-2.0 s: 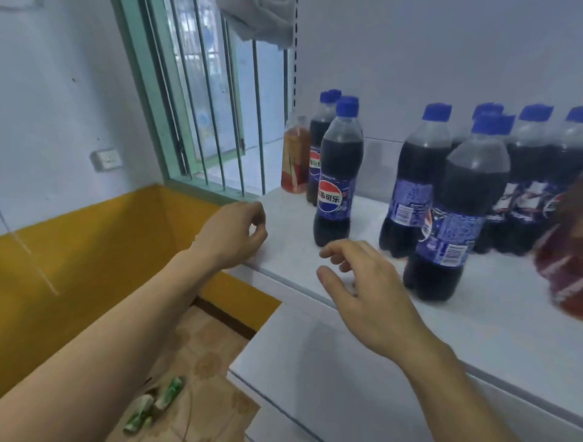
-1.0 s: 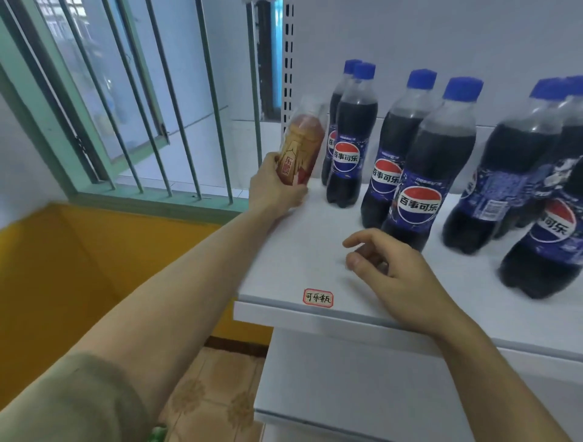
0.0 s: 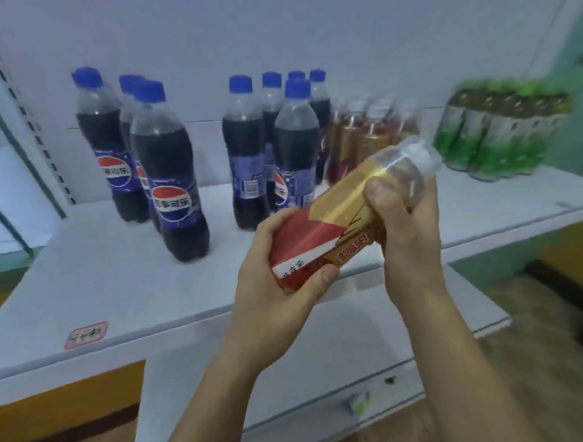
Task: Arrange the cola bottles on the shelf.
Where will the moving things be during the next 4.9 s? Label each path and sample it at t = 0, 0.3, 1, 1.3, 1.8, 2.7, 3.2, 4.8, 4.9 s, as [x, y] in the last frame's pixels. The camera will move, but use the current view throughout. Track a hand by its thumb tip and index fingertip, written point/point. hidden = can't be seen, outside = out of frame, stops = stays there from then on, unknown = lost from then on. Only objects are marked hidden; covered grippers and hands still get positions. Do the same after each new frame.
orange beverage bottle: [351, 217] [481, 195] [440, 149] [436, 148] [430, 148] [449, 143] hidden hidden hidden
left hand: [334, 267]/[301, 210] [457, 234]/[432, 194] [374, 154]/[358, 139] [381, 182]/[354, 144] [383, 187]/[351, 151] [391, 244]/[373, 223] [251, 276]/[245, 255] [106, 199]/[102, 176] [115, 204]/[111, 177]
right hand: [373, 181]/[388, 156] [499, 169]/[505, 150] [431, 140]/[435, 110] [426, 168]/[432, 125] [422, 182]/[423, 135] [423, 197]/[435, 179] [303, 286]/[292, 262] [51, 68]/[82, 75] [79, 87]/[102, 89]

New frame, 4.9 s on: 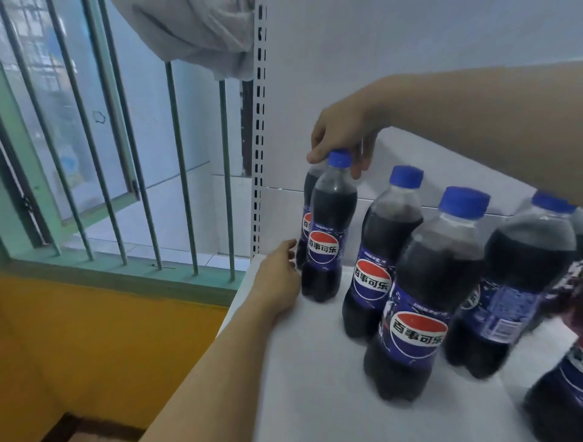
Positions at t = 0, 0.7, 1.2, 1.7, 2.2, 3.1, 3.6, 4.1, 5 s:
Pepsi cola bottle: [312, 208] [305, 207] [304, 207] [308, 207] [308, 208] [320, 171] stops
Pepsi cola bottle: [328, 230] [328, 230] [327, 228] [347, 210] [345, 213] [357, 169] stops
Pepsi cola bottle: [379, 257] [379, 257] [379, 257] [379, 257] [379, 257] [325, 222] [306, 223] stops
Pepsi cola bottle: [424, 301] [424, 301] [424, 301] [424, 301] [424, 301] [424, 301] [424, 301] [424, 301] [350, 230]
left hand: [291, 269]/[293, 239] [295, 267]/[297, 253] [297, 263]/[289, 243] [315, 266]/[291, 251] [315, 265]/[289, 247] [329, 303]/[312, 250] [326, 297]/[294, 257] [324, 294]/[291, 253] [324, 293]/[298, 253]
right hand: [312, 160]/[325, 161] [308, 161]/[311, 160] [316, 174]/[335, 168] [343, 163]/[347, 159] [342, 169]/[347, 161] [325, 146]/[332, 153] [299, 157]/[300, 163] [368, 158]/[387, 183] [343, 175]/[351, 175]

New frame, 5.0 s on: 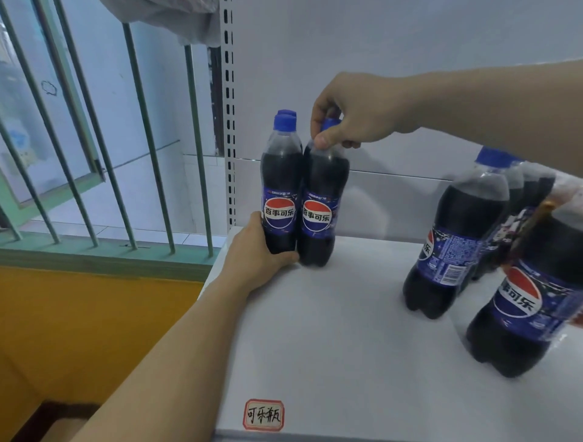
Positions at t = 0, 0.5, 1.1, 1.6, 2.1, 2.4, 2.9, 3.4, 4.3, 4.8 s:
Pepsi cola bottle: [457, 237] [457, 237] [457, 233] [411, 191] [360, 185] [357, 186] [356, 179] stops
Pepsi cola bottle: [530, 287] [530, 287] [530, 287] [530, 287] [530, 287] [530, 287] [530, 287] [521, 268] [366, 200] [364, 196]
left hand: [299, 257]/[273, 221] [301, 256]/[274, 216] [307, 261]/[274, 217] [306, 259]/[275, 219] [296, 257]/[272, 219] [296, 257]/[273, 221] [289, 198]/[271, 168] [407, 278]/[408, 281] [363, 261]/[362, 253] [370, 287]/[373, 258]
right hand: [313, 141]/[321, 141] [327, 146]/[319, 127] [457, 188]/[474, 174] [408, 116]/[417, 119] [355, 144]/[359, 143] [351, 143]/[357, 139] [425, 101]/[421, 102] [581, 193]/outside [375, 138]/[369, 145] [373, 140]/[363, 129]

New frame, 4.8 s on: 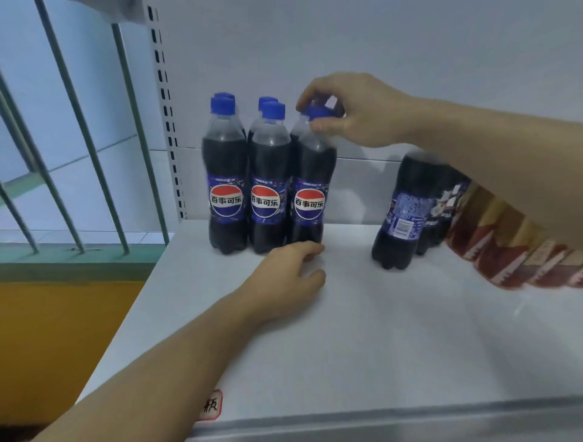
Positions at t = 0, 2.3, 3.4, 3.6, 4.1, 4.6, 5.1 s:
Pepsi cola bottle: [408, 205] [360, 135] [224, 194] [223, 194] stops
Pepsi cola bottle: [441, 202] [441, 202] [441, 202] [441, 202] [441, 202] [437, 183] [425, 210]
left hand: [319, 270]/[322, 241] [379, 216]/[361, 214] [240, 262]/[208, 248] [240, 267]/[202, 249] [362, 251]/[359, 240] [455, 223]/[413, 206] [446, 237]/[416, 242]

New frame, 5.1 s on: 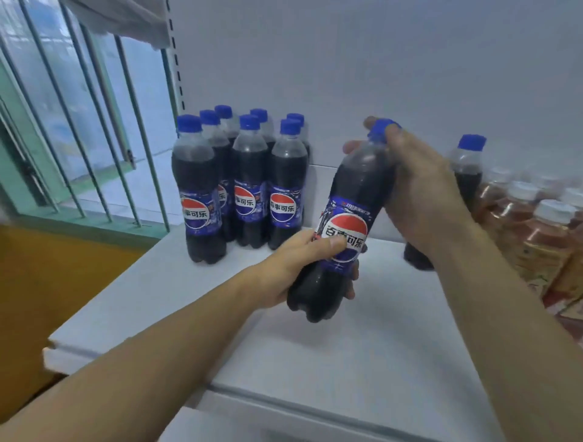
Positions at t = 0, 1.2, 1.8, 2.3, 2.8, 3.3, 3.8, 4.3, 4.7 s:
Pepsi cola bottle: [346, 223] [225, 199] [232, 200] [232, 200] [232, 200] [232, 200] [232, 200] [232, 200] [241, 200]
Pepsi cola bottle: [458, 187] [458, 187] [458, 187] [434, 209] [326, 213] [264, 207] [261, 206] [306, 209] [304, 211]
left hand: [354, 251]/[358, 255] [209, 245]/[199, 212] [170, 209]/[154, 180] [319, 244]/[325, 232] [335, 291]/[323, 249] [207, 259]/[194, 264] [197, 277]/[186, 278] [169, 190]/[172, 195] [191, 185]/[216, 190]
right hand: [384, 132]/[363, 132] [216, 134]/[233, 125] [374, 131]/[380, 128] [429, 151]/[434, 155] [301, 118]/[311, 123] [265, 141]/[258, 135] [253, 124]/[280, 121] [334, 182]/[315, 197] [320, 193]/[298, 194]

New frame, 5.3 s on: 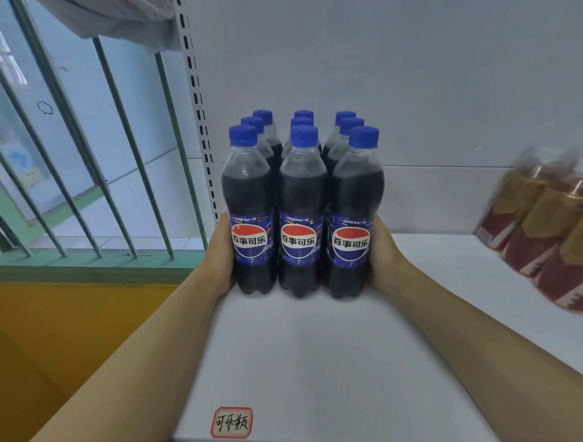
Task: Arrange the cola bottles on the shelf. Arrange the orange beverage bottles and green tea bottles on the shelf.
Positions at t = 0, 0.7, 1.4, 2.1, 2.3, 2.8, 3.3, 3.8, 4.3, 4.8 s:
left hand: [235, 206]/[260, 219] [233, 206]/[259, 218] [231, 209]/[259, 218] [235, 207]/[260, 217] [238, 206]/[261, 215] [236, 204]/[262, 215] [238, 207]/[264, 218] [227, 180]/[226, 166] [293, 284]/[265, 226] [291, 286]/[257, 227]
right hand: [363, 199]/[332, 217] [366, 201]/[339, 215] [382, 200]/[341, 204] [370, 205]/[340, 218] [376, 202]/[344, 208] [364, 201]/[334, 217] [365, 202]/[336, 221] [380, 190]/[367, 180] [316, 272]/[348, 220] [316, 270]/[353, 220]

